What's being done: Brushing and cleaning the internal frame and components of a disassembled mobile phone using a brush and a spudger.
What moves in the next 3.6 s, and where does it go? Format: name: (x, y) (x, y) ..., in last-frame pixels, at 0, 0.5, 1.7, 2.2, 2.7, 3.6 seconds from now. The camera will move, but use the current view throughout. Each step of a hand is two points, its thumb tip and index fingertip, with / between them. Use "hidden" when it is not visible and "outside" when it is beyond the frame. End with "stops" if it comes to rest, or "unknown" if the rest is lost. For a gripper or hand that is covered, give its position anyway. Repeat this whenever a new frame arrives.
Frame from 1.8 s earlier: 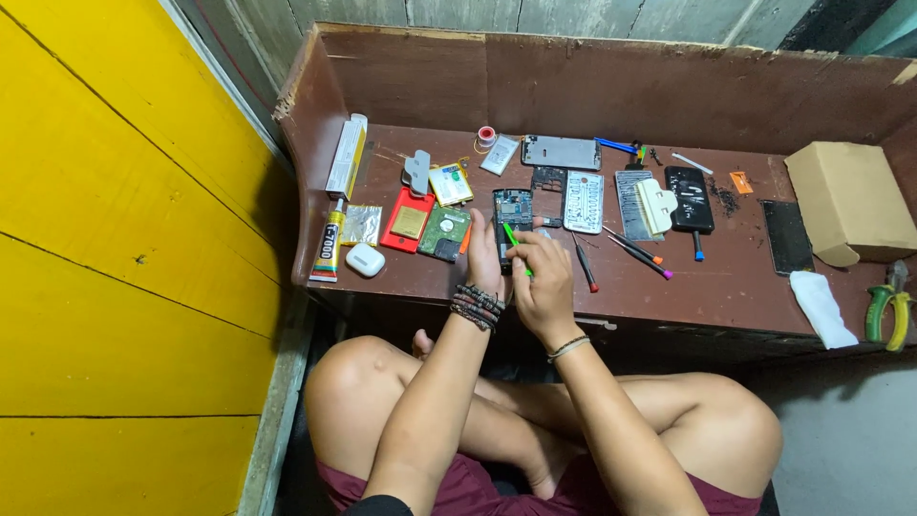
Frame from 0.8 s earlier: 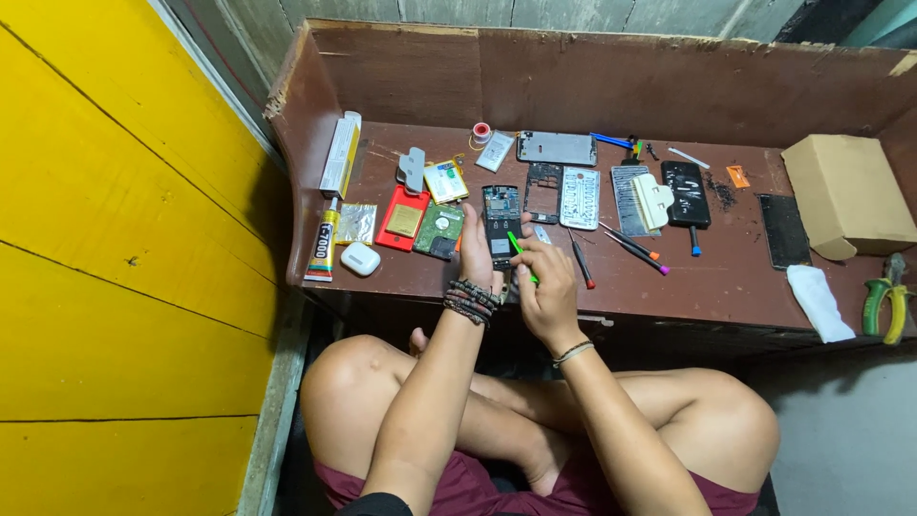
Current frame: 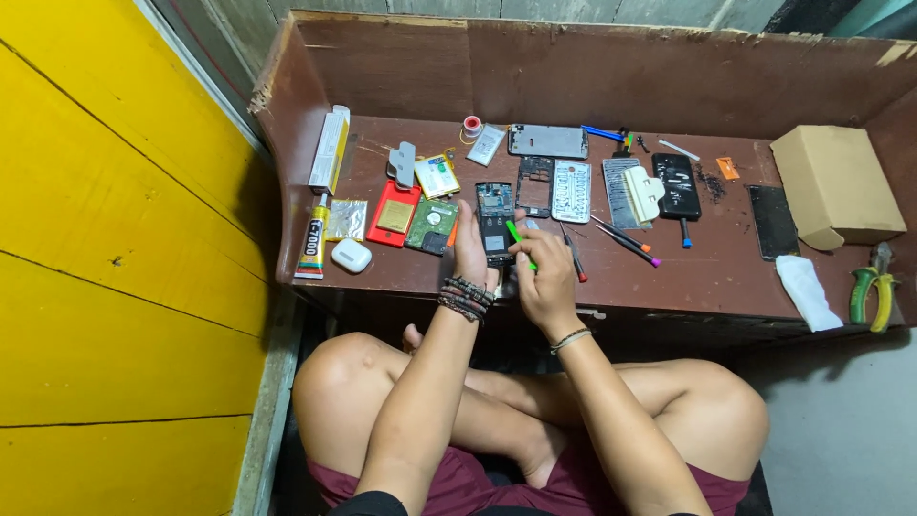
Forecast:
opened black phone with exposed circuit board: (496, 221) (499, 220) (502, 218) (503, 217) (493, 215) (479, 210)
green plastic spudger: (521, 245) (517, 245) (504, 249) (506, 248) (562, 250) (592, 240)
left hand: (456, 203)/(497, 202) (458, 200)/(500, 198) (456, 200)/(499, 202) (459, 202)/(503, 206) (438, 196)/(492, 189) (445, 198)/(477, 184)
right hand: (519, 251)/(509, 254) (515, 250)/(507, 254) (504, 257)/(495, 261) (504, 257)/(495, 260) (561, 252)/(548, 250) (580, 251)/(582, 250)

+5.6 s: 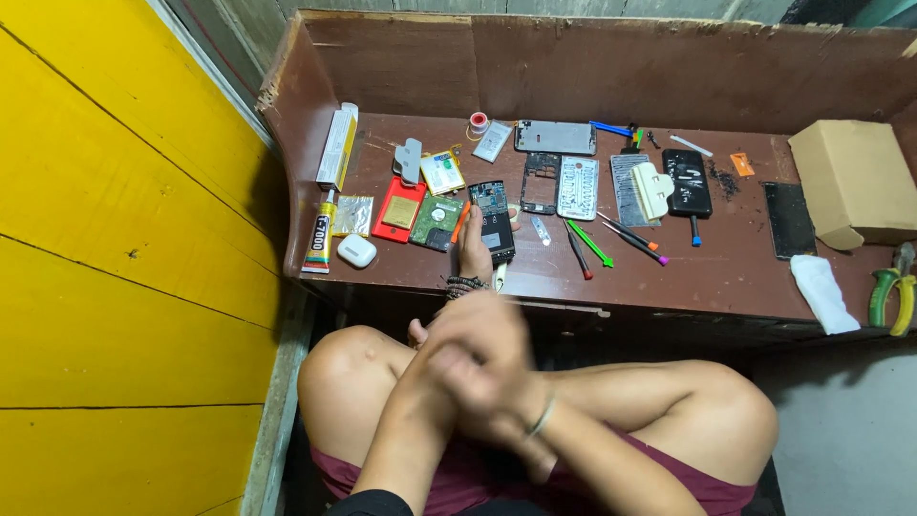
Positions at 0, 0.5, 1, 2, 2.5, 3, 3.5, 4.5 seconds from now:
opened black phone with exposed circuit board: (493, 219) (491, 221) (494, 221) (471, 202) (490, 212) (487, 210) (491, 211) (501, 231)
small cream-handled brush: (500, 275) (500, 275) (500, 275) (512, 276) (523, 228) (516, 230) (538, 235) (572, 210)
left hand: (471, 208)/(495, 204) (467, 205)/(495, 204) (465, 200)/(492, 197) (431, 190)/(470, 177) (461, 198)/(477, 192) (461, 191)/(489, 186) (480, 186)/(471, 186) (491, 212)/(497, 205)

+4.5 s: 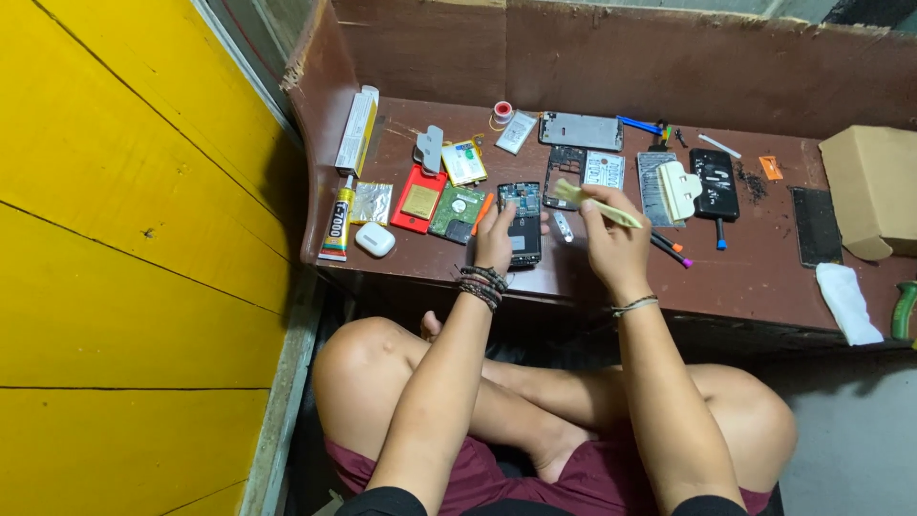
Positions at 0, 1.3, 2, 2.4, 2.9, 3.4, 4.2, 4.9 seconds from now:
small cream-handled brush: (598, 205) (573, 181) (564, 199) (579, 210) (598, 234) (540, 260) (545, 267) (545, 267)
left hand: (512, 204)/(517, 197) (503, 196)/(527, 195) (495, 195)/(523, 196) (497, 196)/(514, 191) (484, 190)/(517, 187) (486, 186)/(520, 186) (489, 190)/(528, 184) (508, 200)/(524, 192)
right hand: (587, 203)/(579, 190) (567, 184)/(556, 170) (556, 196)/(546, 183) (568, 209)/(559, 197) (589, 229)/(584, 219) (552, 256)/(537, 245) (580, 237)/(575, 232) (530, 198)/(544, 172)

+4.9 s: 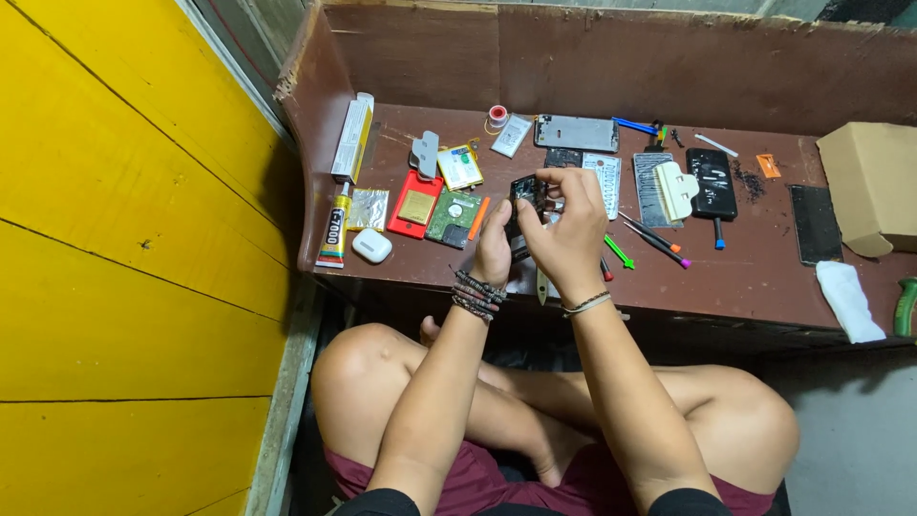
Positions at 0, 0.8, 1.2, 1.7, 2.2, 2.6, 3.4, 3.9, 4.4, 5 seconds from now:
left hand: (504, 203)/(521, 194) (515, 204)/(535, 188) (517, 204)/(538, 184) (517, 204)/(539, 184) (516, 204)/(539, 186) (520, 206)/(541, 185) (518, 206)/(539, 186) (519, 207)/(542, 186) (514, 206)/(526, 189) (504, 192)/(521, 187)
right hand: (525, 200)/(538, 175) (527, 204)/(542, 177) (531, 206)/(543, 176) (536, 204)/(542, 178) (531, 206)/(544, 178) (536, 206)/(546, 180) (537, 207)/(545, 182) (533, 207)/(548, 181) (540, 204)/(549, 180) (543, 198)/(552, 176)

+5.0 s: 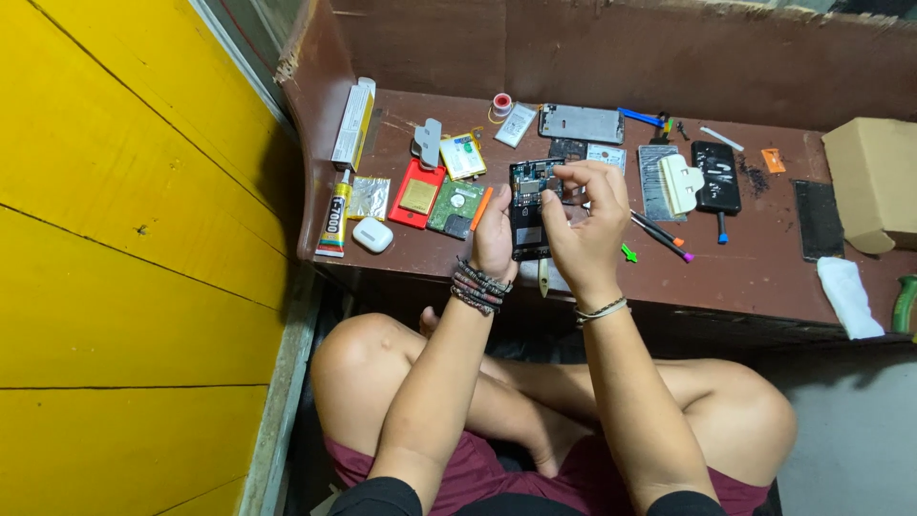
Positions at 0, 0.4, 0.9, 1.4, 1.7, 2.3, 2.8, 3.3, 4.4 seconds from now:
opened black phone with exposed circuit board: (534, 208) (543, 218) (549, 223) (575, 234) (543, 203) (519, 194) (523, 199) (549, 153) (590, 161)
black tweezers with red end: hidden hidden (641, 221) (641, 221) (641, 221) (641, 221) (635, 221) (699, 133) (690, 107)
left hand: (506, 182)/(523, 177) (533, 192)/(545, 184) (542, 201)/(548, 196) (546, 208)/(555, 226) (506, 192)/(504, 192) (486, 196)/(486, 190) (491, 199)/(485, 187) (516, 144)/(513, 129) (543, 156)/(555, 129)
right hand: (546, 189)/(556, 167) (564, 201)/(570, 176) (564, 240)/(568, 211) (601, 240)/(601, 218) (655, 228)/(652, 217) (590, 261)/(603, 249) (607, 253)/(614, 251) (646, 171)/(642, 167) (652, 201)/(643, 184)

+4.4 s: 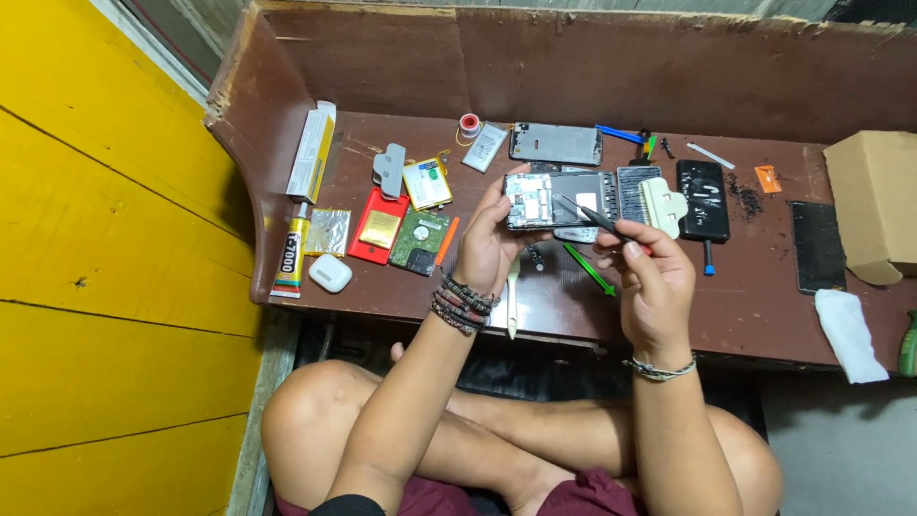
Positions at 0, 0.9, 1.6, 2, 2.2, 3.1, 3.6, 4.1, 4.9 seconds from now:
black tweezers with red end: (599, 219) (606, 228) (588, 239) (590, 240) (595, 241) (596, 249) (598, 246) (595, 240) (597, 248)
left hand: (507, 198)/(524, 164) (508, 203)/(526, 167) (513, 205)/(527, 177) (516, 201)/(530, 166) (516, 202)/(530, 167) (524, 208)/(539, 174) (522, 208)/(537, 174) (518, 206)/(533, 173) (524, 210)/(538, 179)
right hand: (631, 245)/(624, 223) (647, 248)/(634, 230) (596, 252)/(597, 234) (606, 249)/(602, 236) (612, 250)/(608, 238) (610, 250)/(600, 242) (605, 251)/(603, 241) (601, 254)/(606, 241) (598, 254)/(601, 243)

